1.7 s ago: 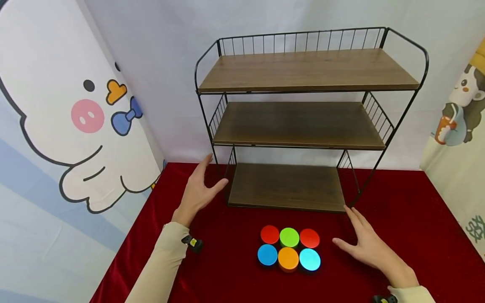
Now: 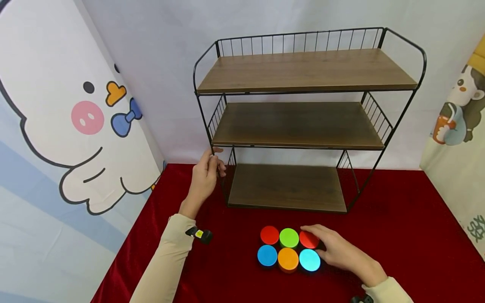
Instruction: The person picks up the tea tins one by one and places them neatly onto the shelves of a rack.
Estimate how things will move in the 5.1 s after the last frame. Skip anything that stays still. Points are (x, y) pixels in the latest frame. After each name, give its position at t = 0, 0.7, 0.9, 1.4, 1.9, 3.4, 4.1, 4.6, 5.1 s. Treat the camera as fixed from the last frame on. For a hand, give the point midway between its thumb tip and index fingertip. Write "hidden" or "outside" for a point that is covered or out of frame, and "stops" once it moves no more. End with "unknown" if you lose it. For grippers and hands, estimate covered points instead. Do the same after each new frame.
red round tea tin: (308, 240) (313, 233) (313, 228) (315, 207) (319, 179) (363, 69) (373, 65) stops
left hand: (219, 153) (219, 155) (219, 156) (219, 157) (220, 160) (223, 168) (222, 165) (218, 151) (218, 150)
right hand: (301, 234) (305, 227) (305, 224) (307, 204) (310, 179) (353, 74) (364, 66) (362, 86) (328, 164)

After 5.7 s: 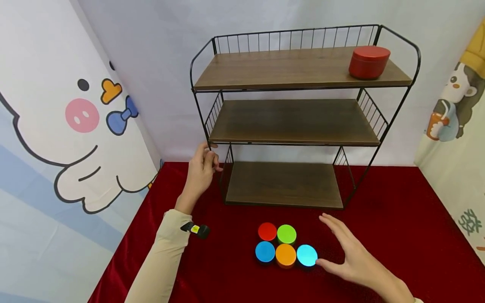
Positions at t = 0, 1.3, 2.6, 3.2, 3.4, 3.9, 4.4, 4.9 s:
blue round tea tin: (307, 256) (307, 256) (309, 233) (291, 188) (282, 166) (274, 109) (270, 70) (267, 67)
left hand: (214, 148) (214, 149) (217, 158) stops
right hand: (310, 232) (301, 249) (303, 228) (286, 187) (279, 167) (271, 115) (267, 77) (267, 72)

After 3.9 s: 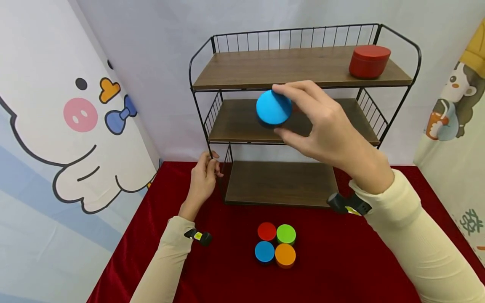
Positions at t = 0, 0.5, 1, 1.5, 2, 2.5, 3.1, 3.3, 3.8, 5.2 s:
blue round tea tin: (274, 109) (270, 69) (267, 66) stops
right hand: (270, 114) (267, 77) (267, 71) (267, 66) (283, 87) (300, 161) (299, 222) (294, 225) (284, 228) (289, 227)

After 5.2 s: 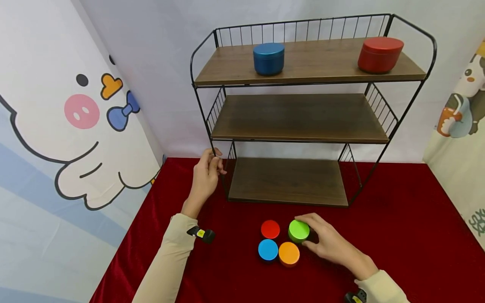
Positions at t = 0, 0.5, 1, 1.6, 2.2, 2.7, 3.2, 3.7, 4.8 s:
green round tea tin: (299, 231) (312, 206) (329, 174) (344, 152) (360, 127) (359, 124) stops
left hand: (219, 155) (219, 157) (220, 161) stops
right hand: (292, 225) (307, 204) (323, 176) (335, 152) (352, 132) (351, 128) (362, 143) (314, 201) (286, 248)

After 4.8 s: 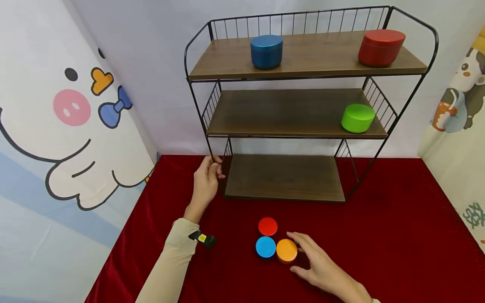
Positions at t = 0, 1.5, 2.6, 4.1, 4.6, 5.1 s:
orange round tea tin: (286, 251) (293, 239) (295, 230) (299, 222) (298, 220) (298, 217)
right hand: (283, 245) (286, 234) (288, 227) (290, 219) (290, 216) (291, 214)

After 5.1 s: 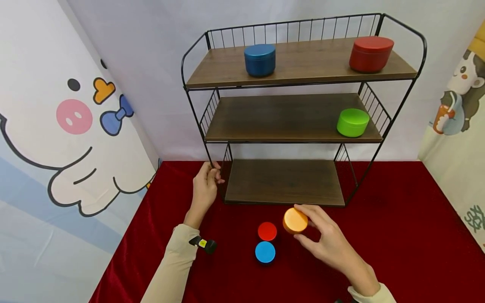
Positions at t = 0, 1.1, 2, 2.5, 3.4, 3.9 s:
orange round tea tin: (295, 221) (291, 216) hidden hidden (284, 204) (282, 202)

